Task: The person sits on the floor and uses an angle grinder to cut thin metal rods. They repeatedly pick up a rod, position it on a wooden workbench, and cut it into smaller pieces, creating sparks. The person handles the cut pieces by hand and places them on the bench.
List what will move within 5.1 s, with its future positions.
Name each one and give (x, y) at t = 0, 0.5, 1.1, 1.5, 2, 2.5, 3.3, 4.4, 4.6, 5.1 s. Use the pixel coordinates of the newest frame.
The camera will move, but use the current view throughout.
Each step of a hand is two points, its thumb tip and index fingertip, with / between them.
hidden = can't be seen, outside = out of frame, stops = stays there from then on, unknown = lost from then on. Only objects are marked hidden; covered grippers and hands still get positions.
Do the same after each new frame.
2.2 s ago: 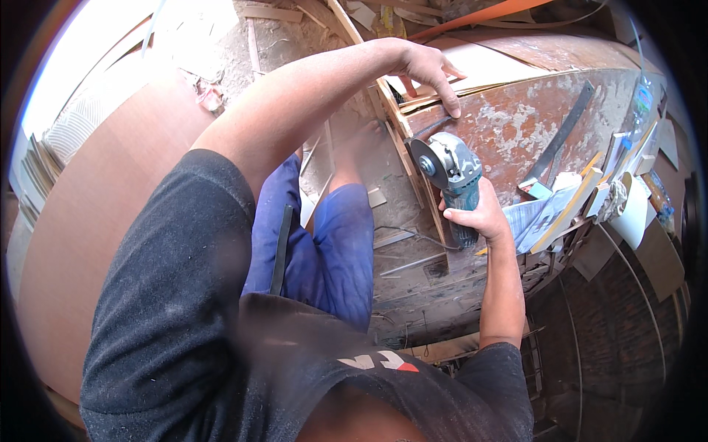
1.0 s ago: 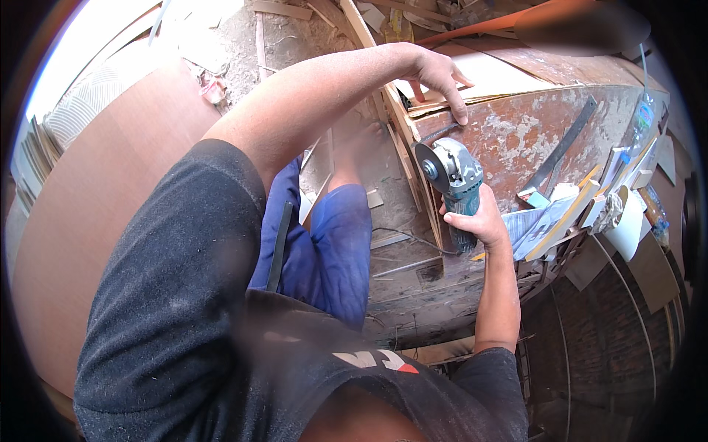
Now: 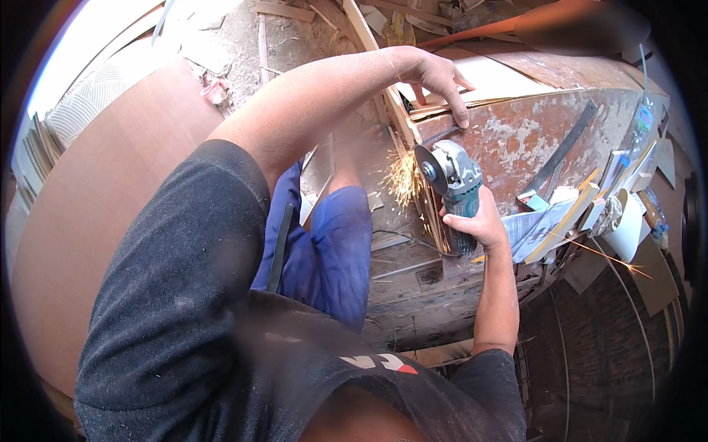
teal angle grinder: (459, 190) (464, 200) (509, 283) (518, 271) (518, 268) (526, 218) (516, 179) (525, 192) stops
right hand: (446, 218)/(451, 192) (449, 229)/(451, 202) (480, 285)/(482, 265) (492, 254)/(497, 241) (524, 267)/(506, 236) (488, 197)/(501, 200) (486, 175)/(504, 179) (450, 123)/(446, 115) (453, 124)/(448, 117) (462, 156)/(457, 153)

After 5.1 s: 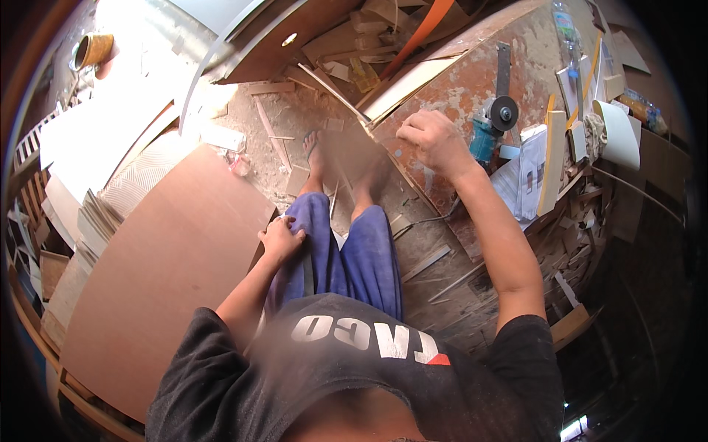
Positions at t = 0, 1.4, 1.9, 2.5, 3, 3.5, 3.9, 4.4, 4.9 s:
small thin metal rod: hidden (358, 179) (360, 180) (361, 181) (361, 181) (364, 201) (363, 218) (370, 212) (374, 205)
left hand: (301, 234)/(291, 221) (355, 188)/(363, 189) (357, 190)/(366, 189) (358, 191)/(367, 191) (359, 193)/(365, 193) (359, 207)/(361, 211) (360, 219)/(363, 223) (361, 217)/(368, 221) (360, 217)/(370, 218)
right hand: (410, 138)/(404, 138) (359, 206)/(366, 203) (360, 207)/(368, 203) (362, 208)/(369, 205) (365, 207)/(370, 206) (382, 197)/(380, 172) (373, 203)/(368, 189) (383, 188)/(373, 190) (390, 183)/(373, 188)

